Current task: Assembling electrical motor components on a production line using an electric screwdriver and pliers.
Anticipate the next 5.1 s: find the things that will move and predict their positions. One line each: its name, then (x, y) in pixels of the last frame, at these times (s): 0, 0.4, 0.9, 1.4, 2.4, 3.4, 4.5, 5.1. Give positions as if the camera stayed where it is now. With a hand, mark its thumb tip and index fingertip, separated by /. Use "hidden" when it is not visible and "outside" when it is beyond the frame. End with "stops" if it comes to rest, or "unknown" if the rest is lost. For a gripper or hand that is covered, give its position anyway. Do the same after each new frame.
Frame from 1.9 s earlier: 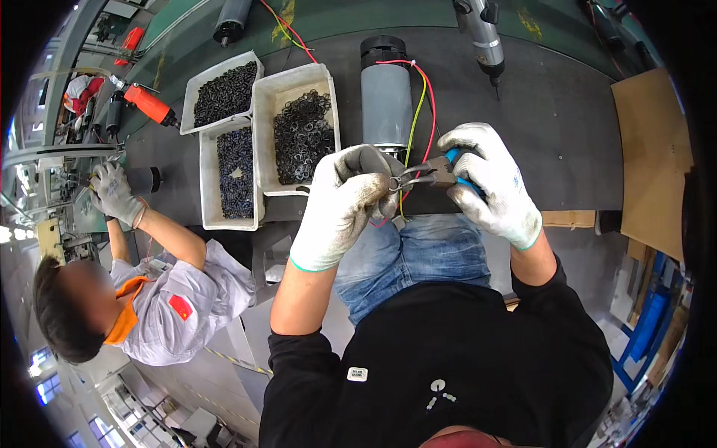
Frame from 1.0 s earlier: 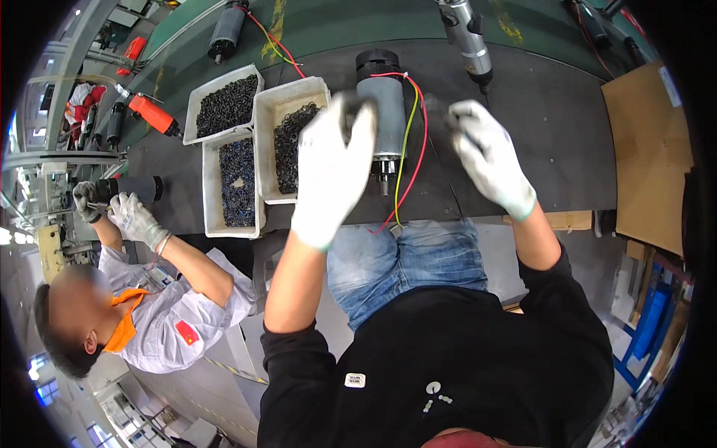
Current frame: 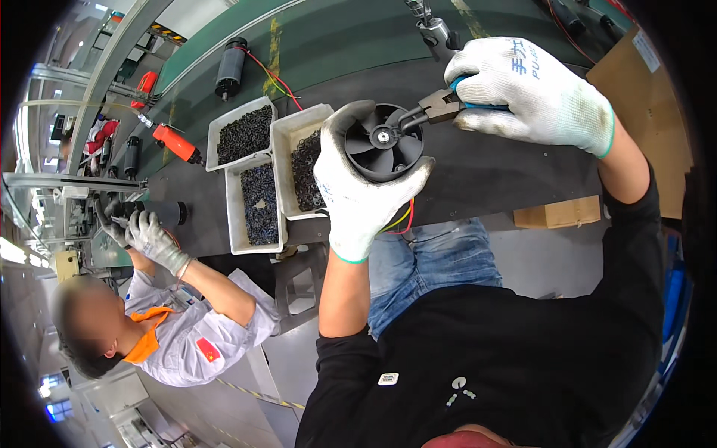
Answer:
grey cylindrical motor with wires: (383, 146) (393, 151) (401, 153) (397, 107) (414, 119) stops
blue-handled pliers: (450, 104) (444, 112) (443, 106) (426, 78) (533, 159) stops
silver power screwdriver: (438, 39) (438, 39) (438, 39) (438, 39) (438, 39) (515, 51) (480, 110) (587, 144)
small black retaining ring: (384, 137) (393, 144) (401, 147) hidden hidden hidden hidden hidden
left hand: (426, 159)/(367, 106) (427, 172)/(374, 112) (436, 181)/(390, 112) (405, 136)/(369, 106) (254, 187)/(245, 181) (266, 182)/(258, 178) (403, 209)/(384, 207) (424, 225)/(402, 215)
right hand: (472, 122)/(475, 96) (472, 132)/(475, 100) (480, 128)/(449, 81) (433, 96)/(420, 98) (476, 64)/(479, 38) (502, 41)/(485, 14) (539, 94)/(495, 18) (537, 130)/(505, 76)

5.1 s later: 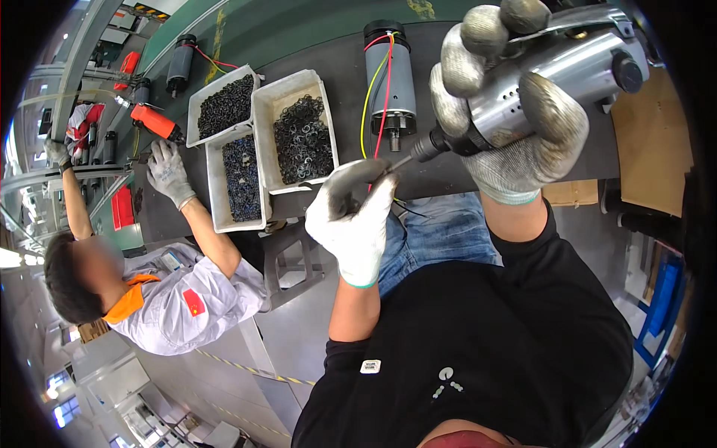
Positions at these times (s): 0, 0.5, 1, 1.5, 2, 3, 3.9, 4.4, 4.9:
silver power screwdriver: (536, 87) (463, 78) (457, 79) (437, 88) (430, 89) (497, 77) (525, 72) (523, 87) (521, 98)
left hand: (388, 176)/(366, 167) (404, 150)/(386, 157) (401, 147)/(386, 160) (400, 144)/(386, 158) (398, 141)/(384, 155) (228, 116)/(220, 110) (291, 118)/(281, 112) (391, 154)/(370, 144) (386, 161)/(373, 151)
right hand: (490, 80)/(459, 34) (419, 88)/(416, 40) (419, 89)/(415, 49) (398, 100)/(393, 60) (389, 92)/(389, 65) (470, 70)/(475, 44) (528, 47)/(523, 13) (586, 80)/(563, 17) (560, 96)/(542, 34)

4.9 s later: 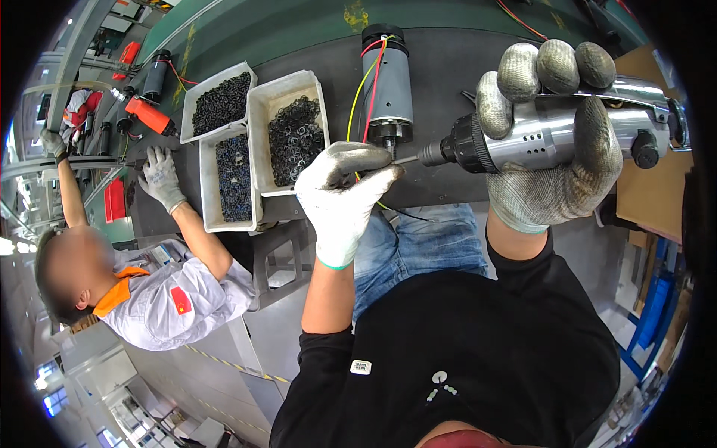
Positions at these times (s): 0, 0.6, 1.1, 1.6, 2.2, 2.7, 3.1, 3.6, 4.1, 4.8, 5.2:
grey cylindrical motor with wires: (388, 85) (388, 85) (388, 85) (388, 85) (381, 86) (380, 85) (379, 84) (386, 83) (381, 63) outside outside
silver power screwdriver: (555, 132) (513, 103) (504, 98) (494, 91) (478, 90) (448, 98) (448, 91) (524, 25) (455, 14) stops
left hand: (390, 174)/(377, 163) (388, 171)/(366, 163) (391, 166)/(361, 140) (403, 159)/(374, 141) (401, 150)/(384, 156) (397, 147)/(383, 155) (395, 145)/(381, 154) (409, 150)/(391, 148) (396, 94)/(362, 80) (397, 180)/(357, 127) (452, 81)/(489, 33)
right hand: (594, 132)/(584, 59) (568, 99)/(563, 48) (566, 102)/(564, 55) (547, 116)/(543, 62) (458, 84)/(465, 49) (416, 97)/(420, 66) (404, 92)/(405, 71) (500, 22)/(504, 12) (399, 81)/(407, 52) outside (336, 16)/outside

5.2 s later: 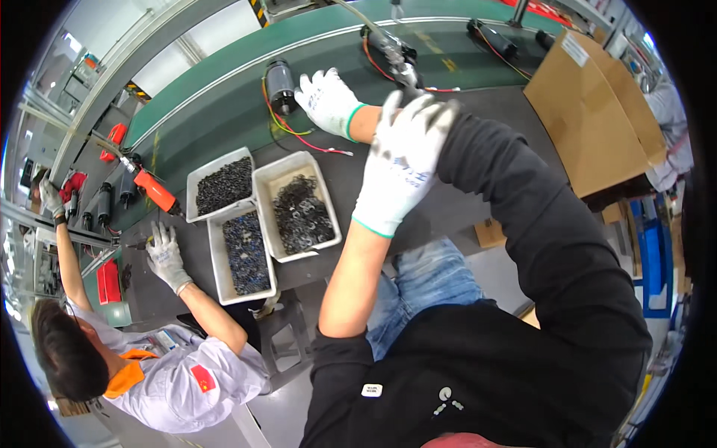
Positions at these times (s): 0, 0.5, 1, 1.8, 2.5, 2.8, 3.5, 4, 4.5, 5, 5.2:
grey cylindrical motor with wires: (389, 46) (389, 46) (389, 46) (541, 87) (402, 172) (378, 170) (372, 158) stops
left hand: (425, 141)/(446, 99) (571, 272)/(598, 249) (410, 224)/(398, 201) (433, 219)/(411, 182) (403, 295)/(396, 274) (395, 272)/(388, 249) (313, 186)/(303, 181) (310, 183)/(300, 178) (313, 180)/(301, 177) (306, 178)/(295, 176) (295, 168)/(291, 169)
right hand: (315, 102)/(309, 87) (384, 181)/(377, 170) (394, 41)/(405, 37) (509, 99)/(524, 77) (396, 172)/(403, 137) (380, 184)/(385, 143) (408, 201)/(406, 177) (417, 203)/(414, 178) (412, 200)/(404, 180) (419, 203)/(412, 185) (410, 194)/(402, 177)

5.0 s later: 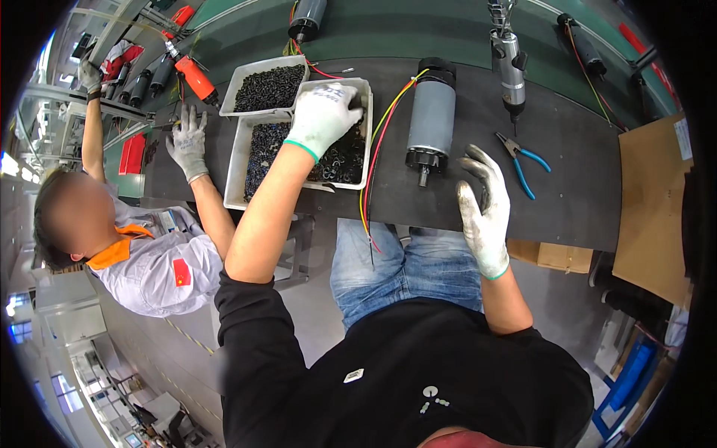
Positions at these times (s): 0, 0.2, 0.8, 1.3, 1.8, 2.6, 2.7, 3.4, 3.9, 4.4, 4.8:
grey cylindrical motor with wires: (432, 115) (432, 115) (432, 115) (432, 115) (432, 115) (432, 115) (432, 115) (426, 114) (436, 129) (436, 138) (419, 117)
blue-handled pliers: (519, 157) (519, 157) (519, 157) (517, 154) (472, 196) (465, 189) (466, 190) (475, 89) (504, 110) (499, 109) (489, 93)
small black retaining ring: hidden (347, 91) (400, 156) (421, 179) (425, 186) (425, 182) (425, 182) (434, 150) (441, 120) (440, 132) hidden
left hand: (357, 108)/(346, 101) (344, 93)/(341, 93) (392, 160)/(390, 161) (414, 169)/(419, 178) (411, 175)/(415, 185) (417, 178)/(420, 188) (421, 177)/(423, 188) (455, 66)/(419, 42) (462, 164)/(423, 85) (452, 176)/(429, 91) (439, 128)/(397, 66)
right hand: (462, 185)/(463, 162) (456, 171)/(456, 149) (411, 164)/(411, 149) (518, 171)/(529, 159) (475, 216)/(484, 207) (470, 206)/(478, 196) (472, 205)/(479, 193) (471, 103)/(468, 85) (520, 142)/(529, 115) (525, 136)/(530, 103) (474, 130)/(471, 118)

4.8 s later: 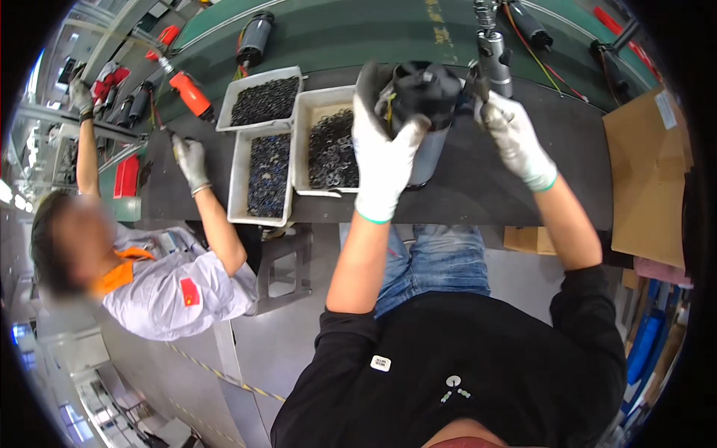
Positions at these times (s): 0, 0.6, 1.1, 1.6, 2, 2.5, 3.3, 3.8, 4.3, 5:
blue-handled pliers: (482, 90) (498, 130) (510, 146) (516, 150) hidden hidden hidden hidden hidden hidden
silver power screwdriver: (494, 64) (494, 64) (494, 64) (494, 58) (538, 120) (536, 135) (542, 137) (542, 136) (544, 136) (549, 133)
left hand: (440, 126)/(397, 72) (312, 145)/(306, 136) (265, 163)/(257, 156) (370, 182)/(366, 172) (415, 191)/(409, 182) (422, 194)/(415, 186) (419, 199)/(407, 189) (424, 199)/(410, 202) (416, 203)/(400, 198) (429, 196)/(412, 186)
right hand: (471, 125)/(466, 115) (496, 138)/(498, 131) (512, 156)/(521, 142) (478, 78)/(476, 59) (574, 115)/(535, 52) (558, 139)/(528, 70) (557, 143)/(533, 70) (545, 127)/(494, 107) (571, 142)/(538, 74) (577, 142)/(544, 80)

